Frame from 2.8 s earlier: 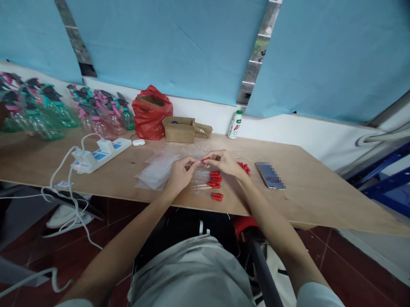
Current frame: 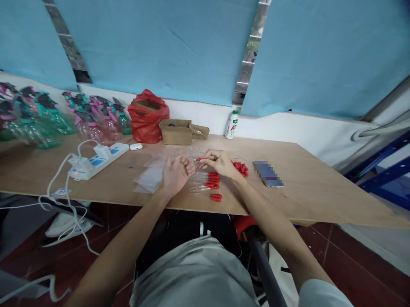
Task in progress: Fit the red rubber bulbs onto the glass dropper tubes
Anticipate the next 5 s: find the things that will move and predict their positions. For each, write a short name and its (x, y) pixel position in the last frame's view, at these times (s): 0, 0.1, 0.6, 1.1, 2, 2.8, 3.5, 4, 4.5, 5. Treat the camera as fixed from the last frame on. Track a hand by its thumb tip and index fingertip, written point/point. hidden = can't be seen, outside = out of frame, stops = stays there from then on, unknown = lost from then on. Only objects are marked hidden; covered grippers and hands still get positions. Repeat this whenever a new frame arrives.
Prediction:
left hand: (166, 149)/(182, 163) (166, 149)/(182, 164) (166, 149)/(181, 164) (165, 149)/(180, 164) (167, 150)/(180, 164) (167, 152)/(180, 164) (167, 151)/(180, 164) (166, 151)/(179, 164) (181, 152)/(179, 165) (184, 153)/(181, 166)

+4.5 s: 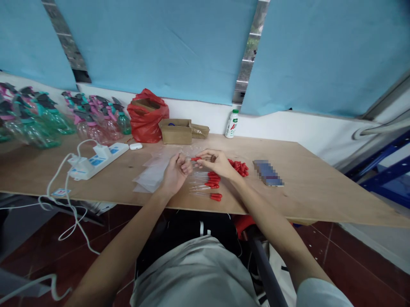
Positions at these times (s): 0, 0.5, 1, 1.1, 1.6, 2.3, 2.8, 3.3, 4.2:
red rubber bulb: (197, 159) (197, 159) (202, 161) (205, 162) (211, 174) stops
glass dropper tube: (189, 159) (190, 161) (194, 164) (195, 163) (200, 173) stops
glass dropper tube: hidden hidden hidden hidden hidden hidden (205, 161) (203, 164) (196, 162)
left hand: (180, 152)/(178, 165) (183, 152)/(181, 165) (191, 158)/(193, 163) (189, 158)/(193, 161) (186, 162)/(188, 166) (190, 164)/(192, 169) (191, 165)/(193, 169) (191, 165)/(193, 169) (195, 165)/(198, 166)
right hand: (197, 163)/(196, 159) (198, 163)/(198, 160) (199, 166)/(200, 165) (202, 166)/(204, 165) (208, 179)/(213, 176) (210, 156)/(208, 160) (208, 164)/(207, 165) (210, 164)/(209, 165) (220, 153)/(220, 154)

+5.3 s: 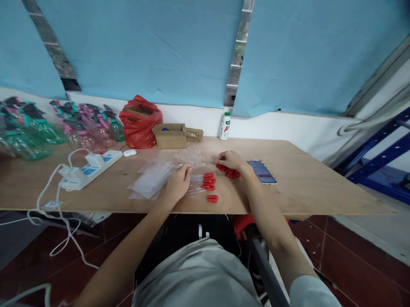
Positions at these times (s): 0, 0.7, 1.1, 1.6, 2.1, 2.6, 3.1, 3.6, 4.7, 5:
red rubber bulb: hidden hidden (220, 162) (219, 159) (217, 154) (203, 159) (198, 162) (199, 163) (200, 166) (200, 166)
right hand: (217, 161)/(219, 162) (218, 158)/(219, 160) (221, 158)/(219, 159) (218, 158)/(220, 160) (212, 152)/(220, 156) (201, 161)/(203, 159) (198, 164)/(197, 162) (198, 166)/(198, 164) stops

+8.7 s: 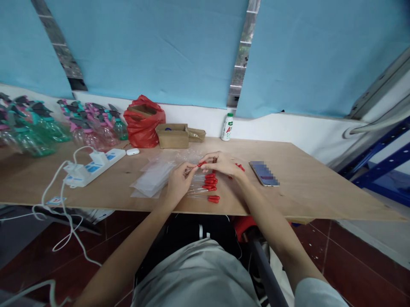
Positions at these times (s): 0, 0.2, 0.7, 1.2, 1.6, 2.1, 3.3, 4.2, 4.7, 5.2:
glass dropper tube: (195, 167) (195, 168) (195, 169) (195, 168) (194, 171) (194, 171) (194, 169) (194, 166) (196, 170) (198, 175)
red rubber bulb: (201, 164) (201, 164) (201, 166) (201, 167) (200, 169) (200, 168) (200, 165) (201, 163) (203, 168) (207, 174)
right hand: (201, 168)/(199, 165) (202, 167)/(200, 164) (202, 169)/(201, 167) (202, 168)/(201, 168) (202, 170)/(202, 169) (201, 173)/(201, 171) (202, 169)/(200, 164) (202, 166)/(201, 163) (202, 172)/(201, 168) (206, 176)/(206, 176)

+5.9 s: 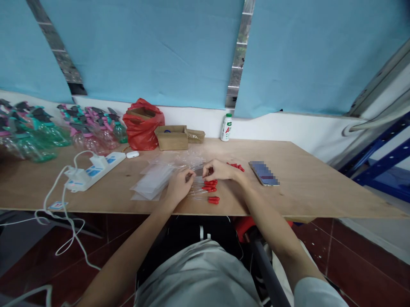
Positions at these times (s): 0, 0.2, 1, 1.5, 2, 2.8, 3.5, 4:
glass dropper tube: hidden hidden (203, 163) (203, 163) (196, 167) stops
red rubber bulb: hidden hidden hidden hidden hidden (218, 163) (219, 160) (217, 154)
left hand: (193, 175)/(195, 178) (193, 176)/(195, 178) (193, 174)/(194, 177) (192, 173)/(194, 176) (192, 170)/(192, 167) (193, 171)/(195, 173) stops
right hand: (204, 181)/(204, 179) (203, 182)/(205, 180) (208, 165)/(205, 165) (208, 166)/(207, 167) (201, 167)/(201, 166) (218, 164)/(214, 163) (217, 161)/(216, 163) (213, 156)/(216, 155)

